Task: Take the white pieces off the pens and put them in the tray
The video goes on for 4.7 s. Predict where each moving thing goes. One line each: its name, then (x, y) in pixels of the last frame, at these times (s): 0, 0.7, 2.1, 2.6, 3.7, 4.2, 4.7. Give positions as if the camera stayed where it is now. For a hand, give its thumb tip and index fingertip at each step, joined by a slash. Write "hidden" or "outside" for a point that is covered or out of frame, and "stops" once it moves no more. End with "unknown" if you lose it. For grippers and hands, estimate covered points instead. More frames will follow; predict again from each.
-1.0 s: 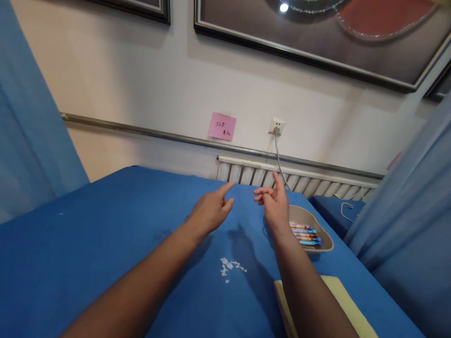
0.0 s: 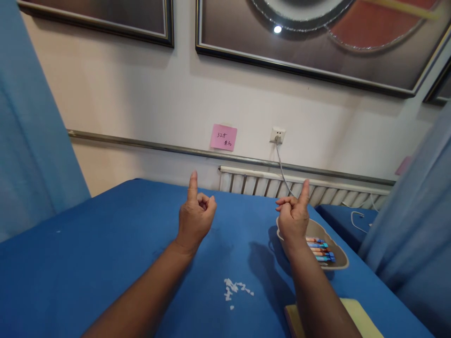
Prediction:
beige plastic tray: (317, 245) (317, 245) (307, 242) (281, 232) (242, 222) (241, 218) (221, 206)
bunch of pastel pens: (319, 251) (319, 251) (307, 247) (279, 235) (227, 244) (225, 254) (223, 260)
left hand: (213, 199)/(193, 172) (218, 201)/(199, 174) (238, 233)/(240, 222) (240, 237)/(238, 231) (216, 229)/(220, 222) (216, 227)/(222, 223) (199, 218)/(199, 206)
right hand: (287, 204)/(308, 183) (283, 205)/(303, 182) (323, 229)/(323, 221) (305, 230)/(304, 237) (237, 239)/(238, 222) (234, 243)/(236, 234) (230, 250)/(232, 244)

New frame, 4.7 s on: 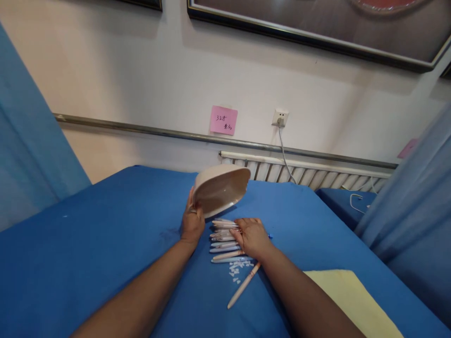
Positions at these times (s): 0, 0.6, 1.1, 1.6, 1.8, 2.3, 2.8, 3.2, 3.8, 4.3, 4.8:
beige plastic tray: (221, 190) (242, 192) (286, 198) (295, 204) stops
bunch of pastel pens: (225, 239) (237, 245) (235, 232) (239, 237) (238, 238) (234, 237) stops
peach pen with orange end: (244, 285) (244, 285) (248, 278) (252, 261) (248, 263) (246, 272) (238, 272) stops
slim white patterned pen: hidden hidden hidden hidden hidden hidden hidden (235, 219) (237, 214) (235, 210) (237, 210)
left hand: (200, 201)/(200, 191) (226, 206)/(227, 200) (254, 307)/(262, 247) (234, 270)/(256, 255) (236, 268)/(255, 256) (244, 280)/(255, 260) (229, 210)/(232, 206) (230, 214)/(233, 213) (232, 213)/(233, 208) (231, 210)/(232, 207) (231, 207)/(231, 207)
right hand: (232, 230)/(234, 225) (268, 203)/(264, 198) (298, 210)/(296, 211) (319, 223)/(325, 218) (302, 222)/(309, 210) (244, 217)/(242, 209) (240, 221)/(241, 220) (240, 223)/(241, 220) (243, 210)/(242, 215) stops

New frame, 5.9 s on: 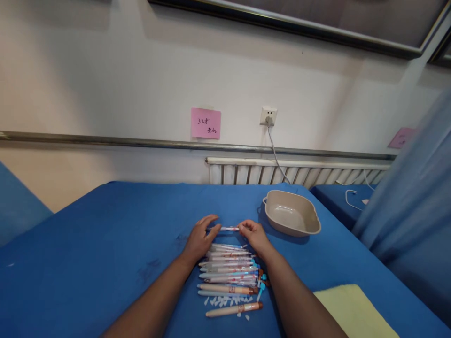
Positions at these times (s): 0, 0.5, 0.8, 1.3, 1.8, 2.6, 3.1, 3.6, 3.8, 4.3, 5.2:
left hand: (220, 226)/(221, 222) (215, 230)/(214, 231) (217, 232)/(217, 235) (216, 236)/(219, 231) (222, 235)/(224, 236) (210, 229)/(211, 229) (219, 227)/(220, 229) (219, 226)/(219, 217) (216, 223)/(220, 222) (221, 229)/(221, 214) (212, 223)/(215, 221)
right hand: (239, 226)/(238, 231) (250, 223)/(248, 226) (254, 221)/(252, 225) (254, 222)/(252, 226) (247, 226)/(244, 229) (241, 232)/(237, 227) (239, 226)/(236, 226) (239, 226)/(238, 228) (239, 226)/(238, 229) (239, 227)/(238, 230) (250, 221)/(250, 225)

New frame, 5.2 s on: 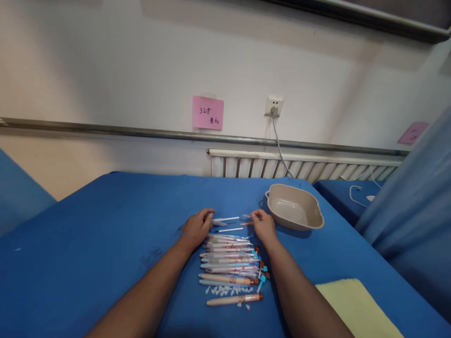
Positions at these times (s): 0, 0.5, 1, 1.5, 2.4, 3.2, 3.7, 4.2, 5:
slim pale pink pen: hidden hidden hidden hidden (226, 236) (231, 223) (228, 225) (229, 225) (215, 218)
left hand: (213, 215)/(216, 213) (218, 222)/(219, 218) (210, 218)/(211, 214) (210, 219)/(211, 216) (216, 229)/(214, 233) (220, 223)/(219, 220) (223, 221)/(223, 226) (224, 224)/(225, 213) (213, 221)/(214, 220)
right hand: (252, 214)/(251, 218) (241, 218)/(241, 220) (240, 224)/(238, 224) (239, 224)/(238, 226) (236, 238)/(238, 236) (243, 218)/(244, 220) (236, 225)/(239, 228) (237, 224)/(239, 226) (245, 221)/(245, 222)

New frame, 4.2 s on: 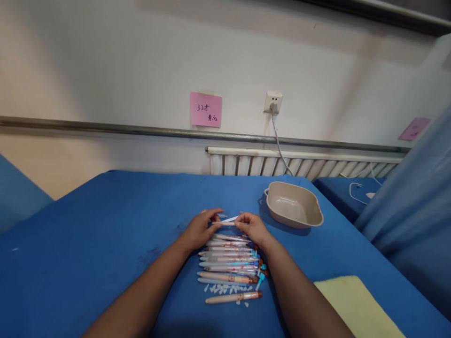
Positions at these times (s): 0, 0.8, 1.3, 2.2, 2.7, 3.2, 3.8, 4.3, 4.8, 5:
slim pale pink pen: (227, 223) (213, 217) (217, 222) hidden hidden hidden hidden hidden hidden hidden
slim white pen: hidden hidden hidden (223, 236) (225, 230) (228, 221) stops
left hand: (221, 223)/(223, 211) (211, 220)/(212, 219) (216, 225)/(219, 216) (213, 218)/(215, 215) (216, 219)/(217, 219) (219, 219)/(219, 226) (217, 218)/(221, 214) (218, 219)/(221, 215) (221, 226)/(223, 218) (217, 221)/(218, 222)
right hand: (235, 223)/(237, 225) (244, 219)/(244, 220) (240, 218)/(240, 220) (231, 238)/(231, 234) (234, 235)/(234, 231) (236, 223)/(236, 224) (236, 223)/(236, 224) (235, 225)/(236, 225) (236, 224)/(236, 225) (242, 221)/(242, 222)

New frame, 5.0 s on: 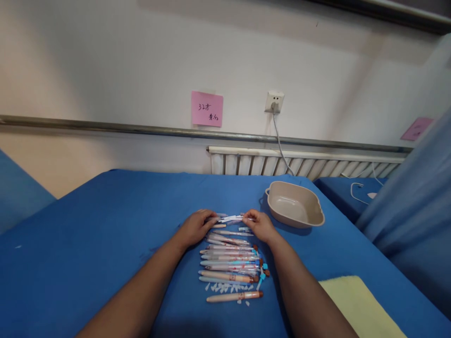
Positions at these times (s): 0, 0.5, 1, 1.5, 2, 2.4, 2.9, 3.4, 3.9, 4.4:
slim translucent white pen: (233, 233) (233, 233) (233, 233) (229, 232) (229, 223) stops
left hand: (218, 220)/(220, 221) (221, 227)/(223, 220) (215, 222)/(217, 223) (217, 221)/(219, 221) (224, 224)/(224, 224) (222, 219)/(222, 222) (223, 223)/(224, 209) (220, 218)/(223, 214) (223, 226)/(225, 208) (222, 226)/(224, 225)
right hand: (243, 220)/(243, 221) (243, 221)/(243, 222) (246, 221)/(245, 219) (239, 235)/(237, 233) (237, 225)/(232, 224) (235, 225)/(232, 225) (237, 227)/(234, 225) stops

